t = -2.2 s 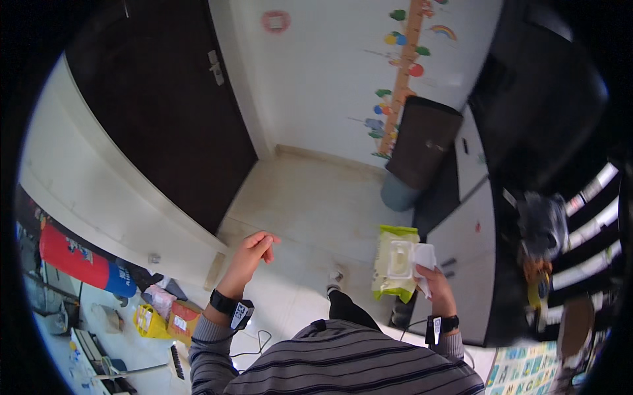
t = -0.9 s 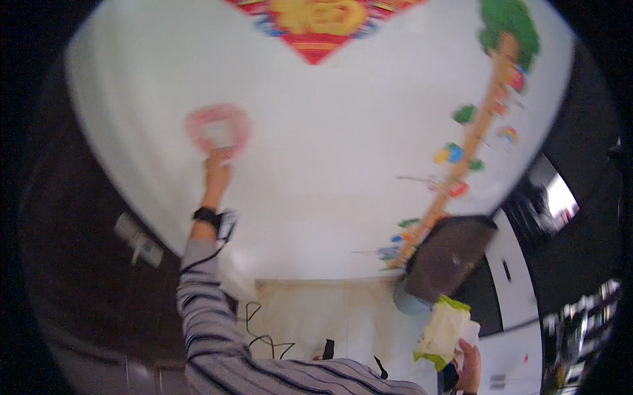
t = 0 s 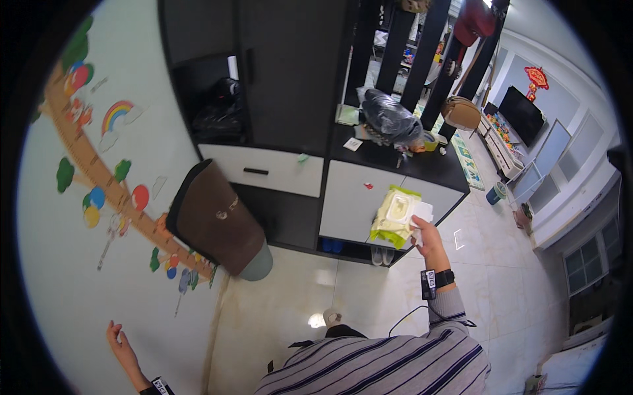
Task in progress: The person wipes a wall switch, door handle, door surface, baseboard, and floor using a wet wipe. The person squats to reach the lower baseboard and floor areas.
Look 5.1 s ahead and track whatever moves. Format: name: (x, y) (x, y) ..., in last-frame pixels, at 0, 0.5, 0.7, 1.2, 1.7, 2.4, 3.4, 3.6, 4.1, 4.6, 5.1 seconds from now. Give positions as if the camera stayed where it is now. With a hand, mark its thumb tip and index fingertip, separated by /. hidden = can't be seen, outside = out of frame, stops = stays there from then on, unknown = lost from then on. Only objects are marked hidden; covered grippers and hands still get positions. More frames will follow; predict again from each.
green pack of wet wipes: (396, 216) (459, 172) (453, 166) (444, 164) hidden hidden hidden hidden hidden hidden hidden
white wet wipe: (423, 213) (475, 170) (466, 176) (438, 191) (173, 366) outside (119, 372) (76, 335) (67, 346) stops
left hand: (119, 333)/(117, 326) (184, 277)/(183, 272) (188, 283)/(187, 280) (186, 337)/(184, 333) (179, 368)/(174, 367) outside (125, 391)/(125, 387) outside outside stops
right hand: (413, 216)/(409, 216) (472, 174)/(468, 177) (467, 167)/(462, 174) (435, 181)/(429, 180) (171, 369)/(165, 366) (139, 391)/outside (107, 356)/(110, 362) (81, 342)/(77, 336) (76, 356)/(69, 354) (74, 352)/(66, 352) (72, 350)/(64, 350)

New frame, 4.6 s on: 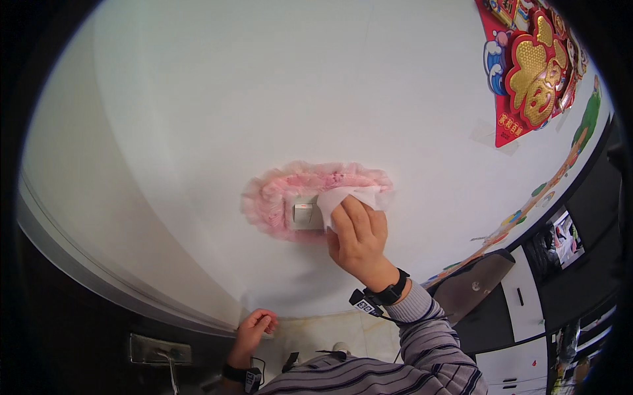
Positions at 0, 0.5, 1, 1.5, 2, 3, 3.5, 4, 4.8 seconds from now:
white wet wipe: (346, 200) (340, 200) (309, 200) (333, 206) (341, 209) (336, 209) (382, 226) (322, 204) (274, 323)
left hand: (268, 317)/(274, 316) (270, 317)/(276, 316) (267, 318)/(273, 317) (268, 312)/(273, 312) (265, 316)/(271, 314) (265, 317)/(271, 316) (266, 316)/(272, 315) (260, 328)/(266, 326) outside
right hand: (338, 222)/(331, 201) (340, 217)/(334, 194) (308, 222)/(295, 205) (332, 230)/(322, 211) (338, 235)/(329, 221) (327, 234)/(323, 226) (378, 226)/(380, 223) (332, 222)/(319, 215) (266, 318)/(263, 319)

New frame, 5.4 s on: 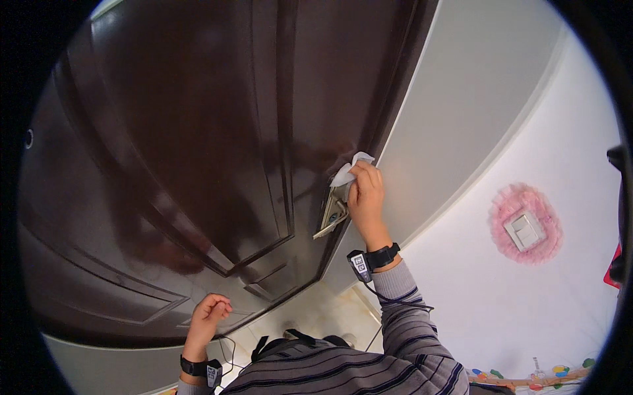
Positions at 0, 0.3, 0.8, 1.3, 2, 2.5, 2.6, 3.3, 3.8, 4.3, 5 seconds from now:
white wet wipe: (350, 169) (346, 175) (346, 175) (341, 201) (336, 185) (349, 172) (359, 153) (342, 221) (337, 207) (367, 208) (332, 223)
left hand: (223, 303)/(228, 303) (233, 302)/(239, 302) (234, 317)/(238, 316) (236, 316)/(240, 315) (234, 317)/(239, 316) (236, 318)/(241, 317) (235, 319)/(240, 317) (236, 325)/(240, 324) stops
right hand: (356, 182)/(351, 171) (345, 191)/(335, 183) (348, 191)/(339, 177) (339, 225)/(334, 213) (329, 228)/(327, 201) (327, 205)/(344, 174) (327, 188)/(345, 153) (348, 220)/(349, 213) (332, 227)/(332, 207) (369, 213)/(361, 205) (347, 213)/(333, 208)

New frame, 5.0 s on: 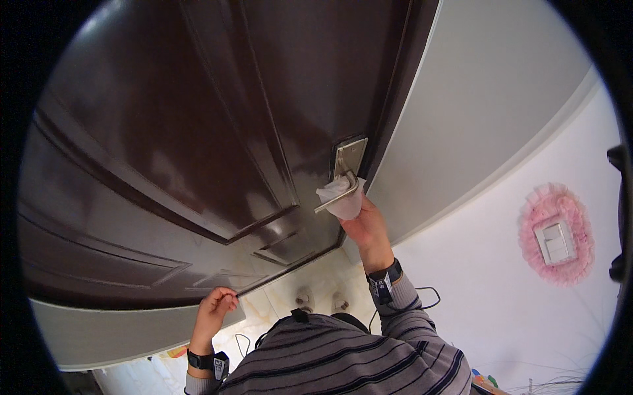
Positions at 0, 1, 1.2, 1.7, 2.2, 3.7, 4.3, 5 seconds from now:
white wet wipe: (342, 197) (348, 186) (348, 189) (330, 196) (321, 198) (149, 198) (132, 200) (135, 214)
left hand: (230, 296)/(235, 295) (236, 293)/(241, 291) (238, 292)/(242, 290) (233, 298)/(238, 296) (186, 287)/(191, 285) (192, 293)/(197, 290) (208, 342)/(211, 338) (220, 359)/(225, 356)
right hand: (360, 186)/(344, 179) (348, 203)/(342, 186) (351, 203)/(343, 188) (334, 207)/(324, 196) (327, 215)/(318, 207) (171, 250)/(130, 217) (161, 234)/(116, 222) (164, 239)/(123, 228)

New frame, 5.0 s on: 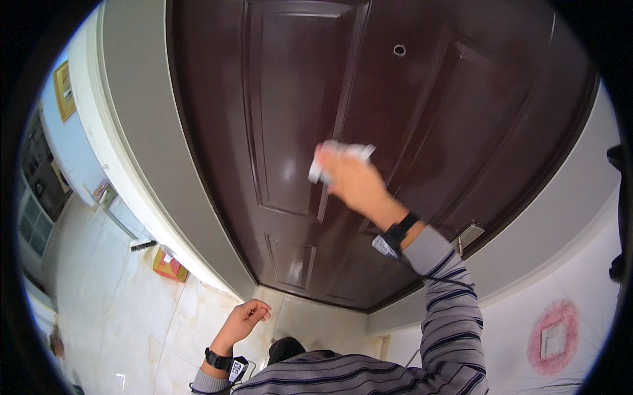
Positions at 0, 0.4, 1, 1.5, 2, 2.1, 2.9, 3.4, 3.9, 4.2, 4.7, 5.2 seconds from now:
white wet wipe: (339, 159) (378, 74) (354, 92) (297, 208) (329, 189) (322, 217) (345, 344) (353, 386) (373, 374) (370, 356) (389, 337) (386, 334)
left hand: (264, 310)/(268, 311) (239, 299)/(243, 299) (227, 292)/(232, 294) (217, 304)/(221, 304) (225, 309)/(229, 309) (226, 309)/(230, 310) (278, 332)/(281, 333) (353, 367)/(352, 369) (340, 363)/(338, 366) (343, 350)/(343, 352) (339, 349)/(339, 351) (331, 354)/(329, 355)
right hand: (334, 193)/(323, 156) (359, 119)/(355, 72) (342, 132)/(333, 88) (301, 229)/(285, 204) (316, 218)/(314, 193) (316, 237)/(314, 219) (316, 311)/(316, 311) (360, 378)/(355, 378) (376, 373)/(373, 372) (376, 357)/(374, 355) (385, 340)/(389, 337) (380, 339)/(386, 334)

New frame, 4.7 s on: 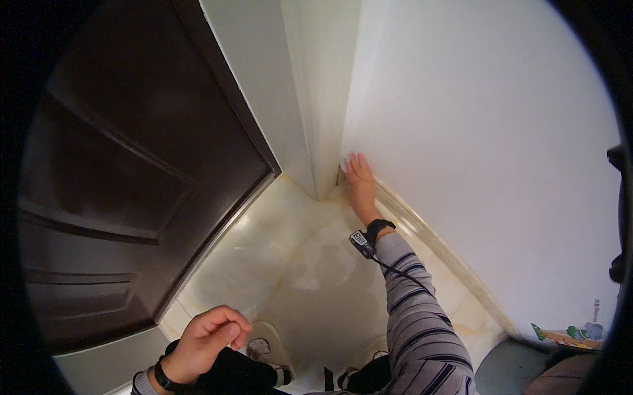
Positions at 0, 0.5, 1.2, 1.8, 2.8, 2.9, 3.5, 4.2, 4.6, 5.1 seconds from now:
white wet wipe: (348, 163) (341, 166) (341, 164) (392, 212) (449, 264) (453, 266) (432, 271) (447, 176) (416, 185) (420, 186)
left hand: (238, 327)/(249, 328) (252, 351)/(257, 351) (271, 348)/(276, 344) (272, 343)/(274, 338) (280, 333)/(282, 330) (282, 334)/(285, 331) (284, 345)/(288, 341) (266, 362)/(269, 358) (263, 366)/(265, 360) (264, 363)/(266, 355)
right hand: (349, 175)/(348, 163) (343, 182)/(341, 168) (344, 183)/(347, 166) (398, 228)/(401, 212) (458, 279)/(458, 259) (470, 280)/(461, 257) (440, 262)/(431, 257) (446, 199)/(443, 181) (418, 206)/(419, 190) (423, 207)/(422, 188)

